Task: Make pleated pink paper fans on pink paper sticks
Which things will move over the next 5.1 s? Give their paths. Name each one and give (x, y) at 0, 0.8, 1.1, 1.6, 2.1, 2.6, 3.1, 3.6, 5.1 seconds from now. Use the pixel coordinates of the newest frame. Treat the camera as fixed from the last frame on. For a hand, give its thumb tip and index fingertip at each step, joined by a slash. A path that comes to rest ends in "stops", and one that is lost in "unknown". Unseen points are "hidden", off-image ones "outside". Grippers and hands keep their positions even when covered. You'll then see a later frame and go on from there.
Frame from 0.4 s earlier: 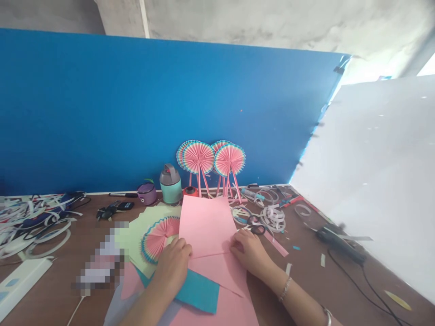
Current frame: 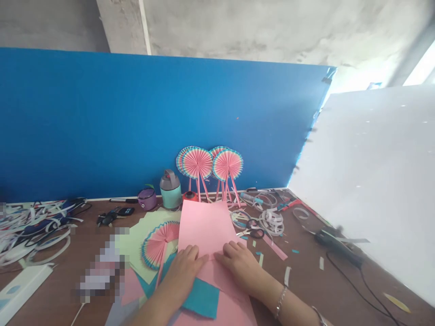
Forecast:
left hand: (194, 263)/(208, 260) (179, 268)/(188, 272) (180, 265)/(188, 268) (185, 258)/(189, 266) (187, 256)/(199, 256) (196, 266)/(209, 253) (181, 273)/(191, 272) (176, 270)/(184, 270) (197, 252)/(190, 263)
right hand: (225, 262)/(217, 259) (239, 256)/(237, 262) (239, 254)/(237, 260) (241, 253)/(236, 256) (235, 252)/(225, 252) (227, 259)/(216, 253) (246, 261)/(238, 263) (246, 253)/(240, 260) (232, 249)/(227, 255)

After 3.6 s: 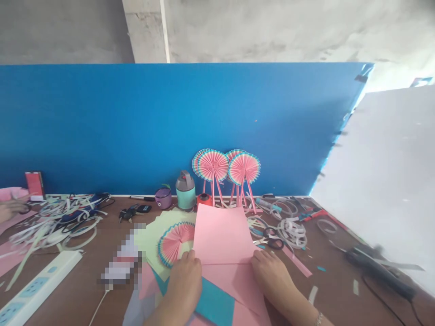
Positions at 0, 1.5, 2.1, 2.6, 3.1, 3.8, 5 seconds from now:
pink paper sheet: (223, 235) (229, 236) (214, 230) (211, 239) (216, 247) (212, 224) (193, 221)
black-handled scissors: (271, 241) (271, 241) (271, 241) (271, 241) (268, 246) (291, 226) (237, 247)
left hand: (189, 271)/(197, 273) (212, 256)/(204, 266) (216, 251)/(224, 263) (208, 250)/(213, 258) (204, 246)/(202, 239) (196, 234)/(195, 228) (182, 227)/(180, 224)
right hand: (263, 263)/(256, 270) (249, 257)/(243, 263) (246, 264)/(235, 260) (271, 244)/(256, 231) (285, 250)/(267, 233) (283, 236)/(277, 227) (229, 254)/(233, 247)

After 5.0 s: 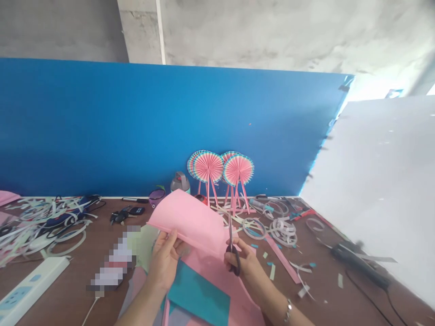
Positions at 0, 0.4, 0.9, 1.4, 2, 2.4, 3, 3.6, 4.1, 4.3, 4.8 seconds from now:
pink paper sheet: (189, 222) (183, 226) (194, 229) stops
black-handled scissors: (232, 246) (246, 280) (235, 283) (233, 286) (234, 285) (233, 283) (233, 282) stops
left hand: (178, 229)/(176, 226) (174, 226)/(172, 220) (184, 231)/(184, 227) stops
right hand: (225, 254)/(228, 247) (256, 290)/(245, 279) (238, 292)/(236, 290) (236, 293)/(235, 291) (235, 296)/(234, 293) (233, 293)/(234, 292) (232, 295)/(234, 291) (230, 294)/(233, 291) (230, 293)/(234, 290) (230, 293)/(234, 290) (234, 294)/(234, 292)

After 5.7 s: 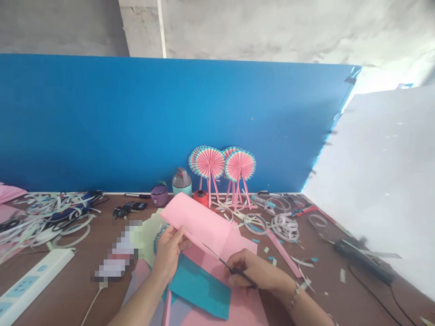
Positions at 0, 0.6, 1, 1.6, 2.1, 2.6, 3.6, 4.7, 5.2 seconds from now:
pink paper sheet: (197, 224) (200, 225) (200, 227) (202, 230) (203, 230) (203, 231) (204, 230) (207, 227) (205, 221)
left hand: (187, 226)/(187, 223) (191, 227)/(190, 224) (191, 229)/(192, 226) (193, 230)/(193, 225) (196, 231)/(196, 229) (195, 231)/(195, 229) (196, 231)/(197, 226) (199, 233)/(201, 233) (195, 231)/(194, 241)

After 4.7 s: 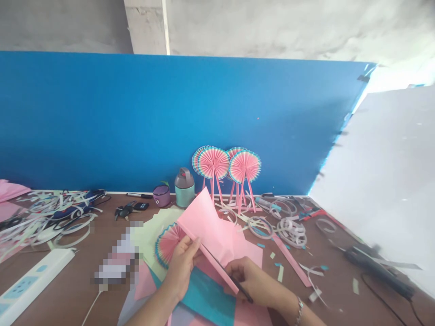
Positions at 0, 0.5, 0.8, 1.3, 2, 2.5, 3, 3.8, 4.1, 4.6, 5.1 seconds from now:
pink paper sheet: (211, 229) (209, 223) (213, 222) (217, 224) (219, 226) (220, 226) (220, 226) (225, 230) (226, 230) (230, 232) (227, 233)
folded pink paper stick: hidden hidden hidden hidden hidden hidden hidden (234, 281) (234, 281) (240, 288) (237, 284)
left hand: (203, 235)/(205, 235) (198, 233)/(198, 244) (199, 234)/(198, 243) (203, 236)/(201, 249) (200, 234)/(200, 246) (201, 236)/(201, 247) (202, 236)/(202, 247) (204, 238)/(203, 248) (205, 239)/(204, 248) (207, 242)/(207, 251) (203, 238)/(201, 248)
right hand: (230, 293)/(226, 291) (230, 291)/(226, 290) (232, 291)/(228, 291) (229, 291)/(227, 288) (228, 291)/(227, 289) (229, 291)/(228, 291) (239, 287)/(237, 293) (235, 288)/(241, 289) (238, 288)/(242, 290) (234, 287)/(239, 290) (234, 287)/(231, 288)

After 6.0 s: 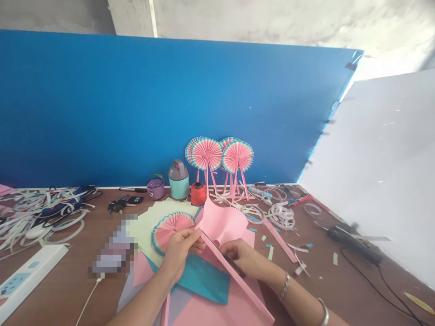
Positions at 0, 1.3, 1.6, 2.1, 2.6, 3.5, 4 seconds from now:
folded pink paper stick: (235, 275) (230, 242) (234, 244) (215, 245) (244, 241) stops
black-handled scissors: (224, 254) (253, 231) (251, 240) (254, 240) hidden hidden hidden
pleated pink fan with teal rim: (170, 232) (170, 232) (170, 232) (170, 232) (173, 227) (197, 223) (207, 233)
left hand: (204, 230)/(203, 241) (196, 225)/(194, 229) (201, 229)/(200, 235) (191, 222)/(190, 218) (171, 239)/(175, 220) (189, 236)/(192, 218) (196, 247)/(204, 224)
right hand: (222, 270)/(224, 269) (258, 238)/(257, 236) (251, 234)/(248, 229) (223, 249)/(222, 256) (234, 237)/(236, 244) (231, 235)/(228, 243) (228, 238)/(227, 247)

